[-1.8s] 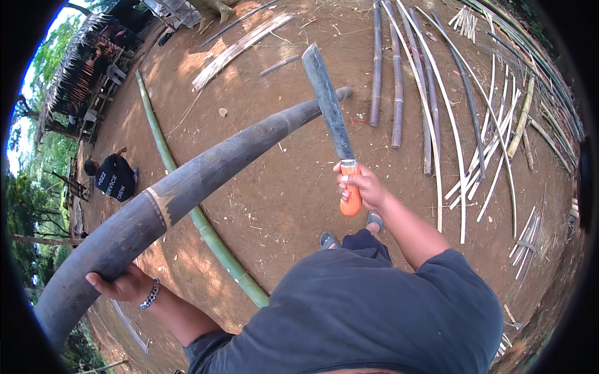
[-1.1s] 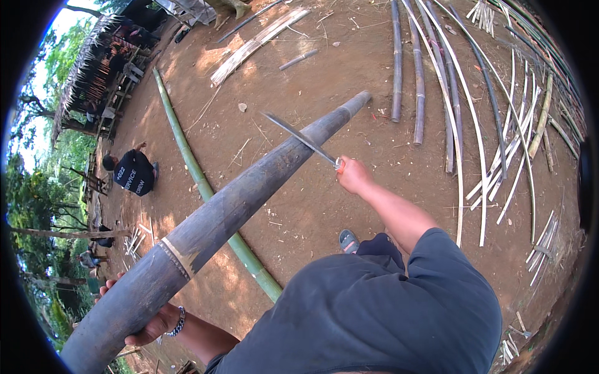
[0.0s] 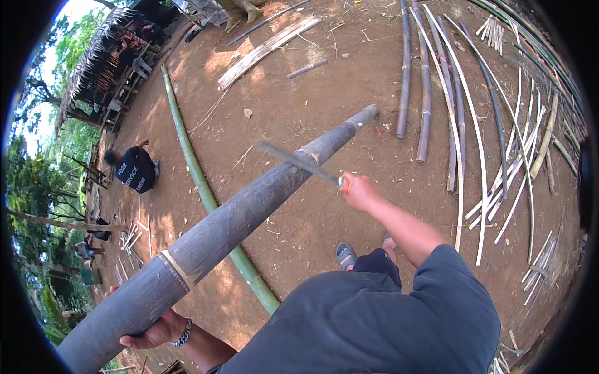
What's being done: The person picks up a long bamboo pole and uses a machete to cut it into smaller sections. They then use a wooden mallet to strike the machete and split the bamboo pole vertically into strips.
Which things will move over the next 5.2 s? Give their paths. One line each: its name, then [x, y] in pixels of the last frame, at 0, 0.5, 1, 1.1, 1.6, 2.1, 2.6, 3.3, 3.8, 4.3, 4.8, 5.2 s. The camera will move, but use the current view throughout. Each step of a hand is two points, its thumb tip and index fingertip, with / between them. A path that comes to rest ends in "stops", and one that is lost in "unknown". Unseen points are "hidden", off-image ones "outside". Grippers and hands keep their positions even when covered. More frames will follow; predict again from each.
thick dark bamboo pole: [201, 247] [206, 245] [203, 240] [201, 236] [206, 239] [212, 216] [208, 207] [200, 207] [200, 206] [203, 206] [209, 211] [207, 212]
machete with orange handle: [309, 167] [310, 166] [309, 169] [326, 147] [341, 141] [332, 150] [308, 168] [321, 158] [307, 153] [333, 138] [320, 156] [328, 145]
left hand: [121, 336]/[107, 292] [135, 356]/[101, 295] [126, 353]/[103, 297] [127, 349]/[103, 291] [138, 361]/[94, 296] [120, 341]/[91, 282] [117, 337]/[80, 269] [107, 328]/[77, 267] [98, 309]/[89, 266] [108, 315]/[91, 257] [114, 323]/[86, 267] [112, 321]/[85, 258]
right hand: [345, 189]/[345, 181] [348, 183]/[349, 176] [349, 183]/[351, 175] [351, 178]/[353, 171] [357, 181]/[360, 173] [351, 185]/[354, 178] [344, 190]/[345, 183] [345, 187]/[348, 178] [333, 186]/[337, 180] [347, 179]/[350, 173] [347, 183]/[350, 175] [349, 184]/[352, 175]

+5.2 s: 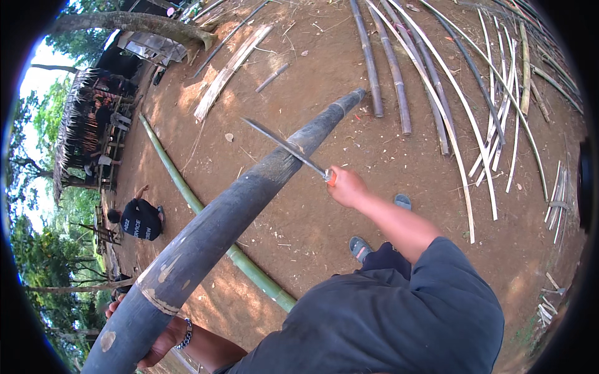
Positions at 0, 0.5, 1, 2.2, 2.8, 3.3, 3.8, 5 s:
thick dark bamboo pole: [197, 252] [198, 252] [196, 249] [203, 257] [202, 250] [203, 252] [203, 253] [210, 257]
machete with orange handle: [298, 154] [313, 140] [307, 149] [297, 172] [314, 157] [307, 167] [300, 172] [327, 143]
left hand: [138, 364]/[106, 316] [143, 370]/[105, 318] [135, 361]/[109, 310] [147, 365]/[115, 312] [140, 364]/[113, 307] [138, 355]/[113, 301] [143, 352]/[117, 297] [158, 366]/[112, 305]
right hand: [331, 186]/[331, 176] [339, 180]/[341, 171] [334, 182]/[335, 175] [336, 191]/[335, 180] [342, 186]/[345, 177] [342, 190]/[345, 181] [340, 193]/[341, 182] [354, 177]/[356, 169]

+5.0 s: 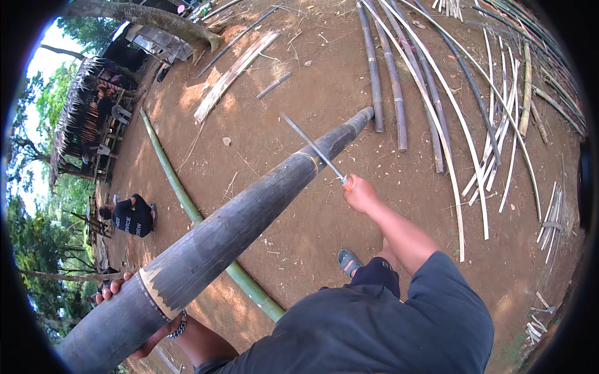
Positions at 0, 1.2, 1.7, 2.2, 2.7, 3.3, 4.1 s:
thick dark bamboo pole: [197, 258] [191, 248] [194, 253] [196, 253] [170, 222] [188, 225] [239, 236]
machete with orange handle: [320, 154] [315, 157] [315, 157] [316, 157] [338, 164] [338, 171] [319, 177]
left hand: [140, 359]/[99, 297] [123, 325]/[114, 278] [133, 330]/[117, 281] [140, 335]/[112, 285] unknown
right hand: [344, 189]/[347, 182] [346, 193]/[348, 184] [341, 191]/[343, 182] [344, 190]/[346, 181] [358, 204]/[362, 195] [353, 203]/[356, 198] [346, 186]/[345, 181]

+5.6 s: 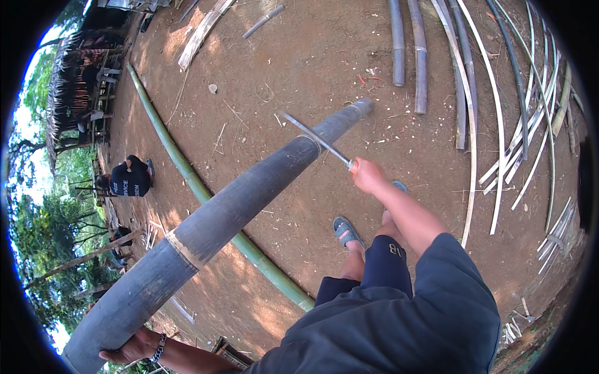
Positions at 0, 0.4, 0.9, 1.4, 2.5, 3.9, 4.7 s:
thick dark bamboo pole: [206, 232] [205, 228] [204, 228] [204, 222] [203, 209] stops
machete with orange handle: [325, 145] [324, 143] [321, 146] [328, 140] [335, 135] [352, 136] [305, 160]
left hand: [103, 352]/[88, 317] [100, 353]/[84, 317] [92, 339]/[89, 317] [95, 341]/[82, 310] [93, 351]/[64, 298] [99, 368]/[55, 309] [79, 338]/[70, 304]
right hand: [354, 173]/[355, 163] [349, 177]/[352, 166] [348, 177]/[349, 168] [350, 175]/[354, 167] [348, 178]/[351, 169] [354, 178]/[358, 173] [344, 186]/[347, 179]

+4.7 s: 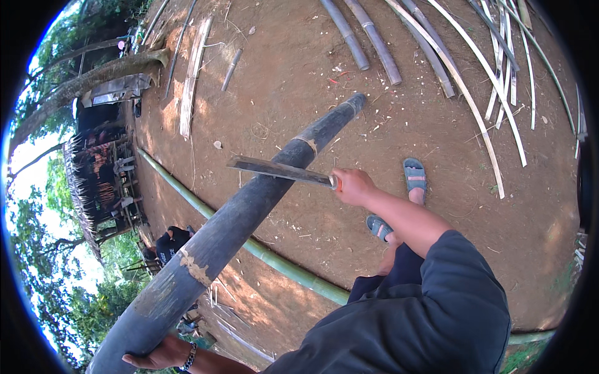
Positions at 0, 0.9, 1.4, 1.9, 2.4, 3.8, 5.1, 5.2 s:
thick dark bamboo pole: [217, 240] [223, 244] [225, 245] [225, 241] [225, 240] [231, 249] [238, 246] [237, 244]
machete with orange handle: [295, 174] [321, 145] [326, 148] [340, 144] [328, 142] [325, 161] [330, 166] [346, 145]
left hand: [123, 354]/[117, 331] [141, 363]/[117, 327] [144, 372]/[111, 329] [143, 372]/[120, 338] [133, 353]/[126, 330] outside/[127, 332] [124, 339]/[120, 340] [121, 335]/[119, 339]
right hand: [339, 183]/[340, 176] [350, 178]/[351, 167] [353, 183]/[354, 171] [364, 182]/[367, 174] [353, 181]/[354, 171] [359, 186]/[360, 176] [370, 184]/[368, 169] [373, 180]/[373, 166]

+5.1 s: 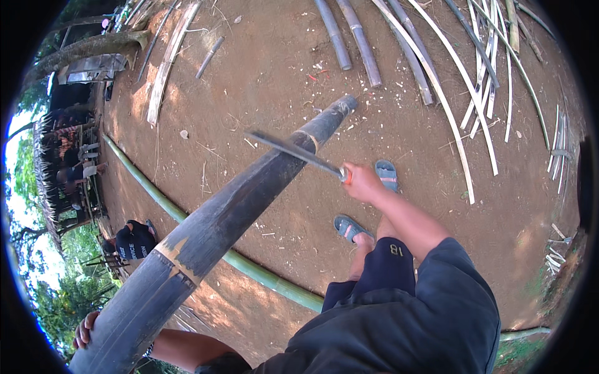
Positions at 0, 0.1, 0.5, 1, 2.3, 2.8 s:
thick dark bamboo pole: [205, 237] [204, 234] [197, 230] [200, 234] [212, 245] [183, 235]
machete with orange handle: [307, 157] [326, 136] [337, 137] [317, 145] [306, 156] [393, 162]
left hand: [82, 343]/[78, 345] [79, 338]/[77, 343] [109, 365]/[85, 323] [108, 352]/[96, 316] outside/[94, 333] [91, 351]/[73, 305]
right hand: [348, 178]/[347, 162] [352, 174]/[352, 160] [362, 171]/[364, 164] [343, 181]/[345, 171] [352, 174]/[352, 164] [397, 193]/[402, 188]

